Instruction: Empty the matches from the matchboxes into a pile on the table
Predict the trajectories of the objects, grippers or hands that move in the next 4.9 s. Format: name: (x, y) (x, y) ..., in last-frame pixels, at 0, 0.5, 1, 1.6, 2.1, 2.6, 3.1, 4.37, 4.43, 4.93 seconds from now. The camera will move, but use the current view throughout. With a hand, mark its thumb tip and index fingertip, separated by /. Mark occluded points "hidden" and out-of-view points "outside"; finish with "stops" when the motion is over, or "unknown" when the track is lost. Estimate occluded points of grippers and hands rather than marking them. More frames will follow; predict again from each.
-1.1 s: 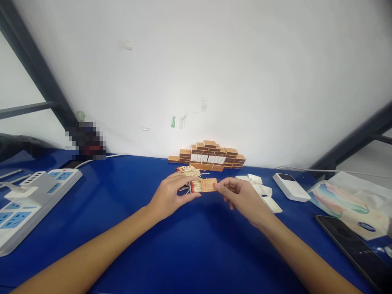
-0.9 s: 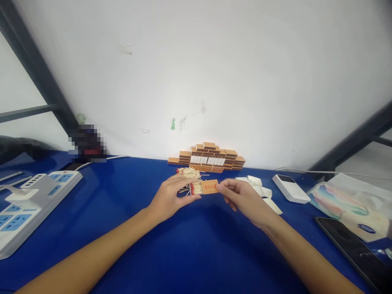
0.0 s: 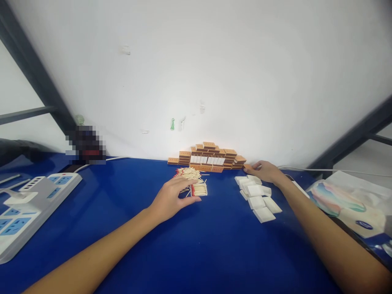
orange matchbox sleeve: (248, 167) (259, 160) (241, 156) stops
white matchbox tray: (199, 189) (197, 189) (196, 190) (188, 181) (183, 171) (182, 169) (228, 179) stops
left hand: (200, 200)/(200, 182) (199, 199)/(200, 181) (199, 199)/(199, 180) (190, 188)/(188, 168) (186, 190)/(184, 164) (185, 188)/(183, 164) (188, 189)/(186, 167) (185, 160)/(180, 153) (185, 161)/(180, 153) (186, 163)/(181, 159)
right hand: (244, 170)/(253, 172) (260, 165)/(260, 160) (243, 159)/(245, 156) (188, 175)/(193, 186) (185, 171)/(186, 173) (190, 174)/(186, 168) (229, 174)/(235, 182) (225, 177)/(224, 178) (225, 177)/(224, 178) (227, 176)/(227, 178)

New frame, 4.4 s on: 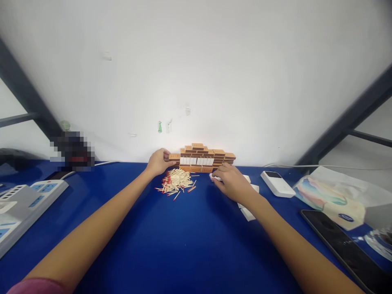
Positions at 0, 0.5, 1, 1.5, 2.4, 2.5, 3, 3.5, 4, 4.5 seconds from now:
orange matchbox sleeve: (175, 156) (173, 157) (169, 168) (164, 183) (176, 192) (178, 188) (183, 187) (198, 178) (231, 152) (229, 152)
white matchbox tray: hidden hidden hidden hidden hidden (163, 190) (168, 190) (177, 181) (172, 180) (172, 179)
orange matchbox sleeve: (175, 160) (174, 162) (170, 173) (166, 190) (172, 215) stops
orange matchbox sleeve: hidden (173, 165) (170, 176) (164, 196) (161, 222) stops
right hand: (213, 178)/(213, 179) (215, 176)/(216, 179) (215, 177)/(215, 180) (210, 179)/(208, 181) (181, 204)/(178, 187) (184, 196)/(183, 179) (187, 188)/(185, 188) (199, 174)/(201, 180) (230, 148)/(239, 152) (232, 150)/(235, 153)

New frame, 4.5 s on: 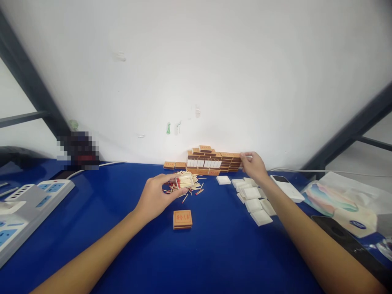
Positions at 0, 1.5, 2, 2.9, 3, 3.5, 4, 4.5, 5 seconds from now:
white matchbox tray: (186, 181) (187, 172) (188, 170) (226, 177) stops
orange matchbox sleeve: (183, 218) (183, 218) (183, 218) (183, 216) (184, 211) (187, 199) (193, 197) (235, 149) (226, 152)
left hand: (185, 190)/(182, 175) (183, 192)/(182, 190) (183, 190)/(183, 183) (179, 225)/(177, 216) (181, 220)/(178, 214) (188, 208)/(187, 204) (192, 209)/(191, 193) (186, 204)/(184, 185) (187, 204)/(181, 190)
right hand: (241, 152)/(242, 156) (192, 174)/(190, 172) (195, 174)/(192, 169) (229, 172)/(228, 174) (221, 174)/(220, 177) (197, 190)/(198, 199) (196, 192)/(202, 200) (236, 148)/(243, 157) (221, 150)/(224, 158)

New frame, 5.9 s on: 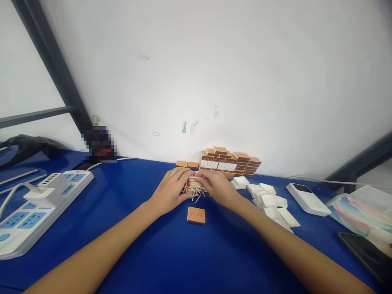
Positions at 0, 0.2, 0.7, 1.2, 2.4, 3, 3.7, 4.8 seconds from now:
white matchbox tray: (194, 179) (194, 182) (192, 187) (236, 171) (245, 180) stops
orange matchbox sleeve: (196, 216) (196, 216) (196, 216) (198, 216) (201, 200) (214, 197) (265, 156) (256, 156)
white matchbox tray: hidden hidden hidden hidden (190, 202) (199, 198) (199, 195) (206, 203)
left hand: (193, 196)/(197, 174) (191, 195)/(196, 174) (183, 194)/(196, 172) (198, 209)/(192, 204) (205, 209)/(205, 196) (206, 209)/(204, 193) (204, 205)/(202, 184) (214, 220)/(213, 193)
right hand: (197, 178)/(196, 181) (196, 184)/(197, 184) (195, 190)/(197, 187) (240, 168)/(242, 170) (215, 201)/(212, 206) (220, 195)/(222, 204) (266, 154)/(274, 167) (207, 192)/(210, 205)

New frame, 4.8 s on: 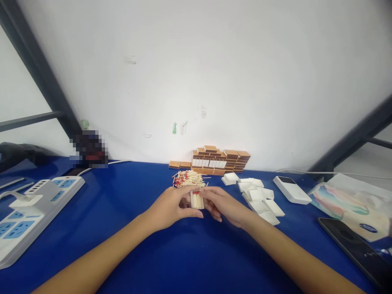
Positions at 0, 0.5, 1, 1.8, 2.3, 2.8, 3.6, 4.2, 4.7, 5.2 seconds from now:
white matchbox tray: (197, 200) (201, 205) (200, 189) (204, 187) (214, 175) (233, 174) stops
orange matchbox sleeve: (175, 164) (175, 164) (175, 164) (175, 164) (175, 164) (175, 164) (175, 164) (174, 162) (198, 196) (202, 200)
left hand: (204, 215)/(204, 190) (204, 213)/(200, 200) (195, 206)/(192, 182) (194, 206)/(191, 191) (201, 222)/(198, 207) (205, 215)/(207, 203) (180, 169)/(176, 163) (180, 168)/(175, 163) (201, 205)/(204, 189) (206, 211)/(205, 190)
right hand: (197, 189)/(201, 202) (198, 193)/(201, 206) (204, 183)/(205, 191) (210, 190)/(207, 188) (222, 178)/(218, 175) (240, 170)/(238, 172) (237, 172)/(237, 179) (233, 173)/(233, 180) (209, 193)/(205, 192) (206, 194)/(205, 200)

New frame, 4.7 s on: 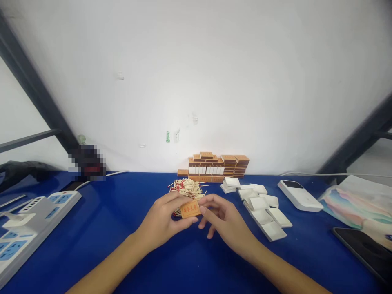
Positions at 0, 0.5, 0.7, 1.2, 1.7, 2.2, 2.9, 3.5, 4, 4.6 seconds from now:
orange matchbox sleeve: (190, 210) (194, 214) (196, 211) (239, 161) (233, 154) stops
white matchbox tray: hidden (183, 216) (185, 212) (186, 202) (191, 211) (192, 212) (191, 211) (191, 211) (190, 209) (188, 206)
left hand: (195, 219)/(198, 201) (200, 226)/(199, 202) (197, 225)/(196, 201) (190, 214)/(187, 189) (196, 225)/(193, 198) (198, 227)/(194, 199) (196, 226)/(193, 199) (196, 225)/(193, 198) (195, 223)/(191, 197) (190, 216)/(190, 192)
right hand: (201, 207)/(199, 204) (199, 207)/(200, 213) (199, 205)/(202, 213) (240, 161)/(243, 165) (236, 152)/(240, 154) (223, 155)/(235, 155) (231, 155)/(248, 149) (226, 159)/(244, 151) (237, 161)/(249, 151) (192, 199)/(195, 213)

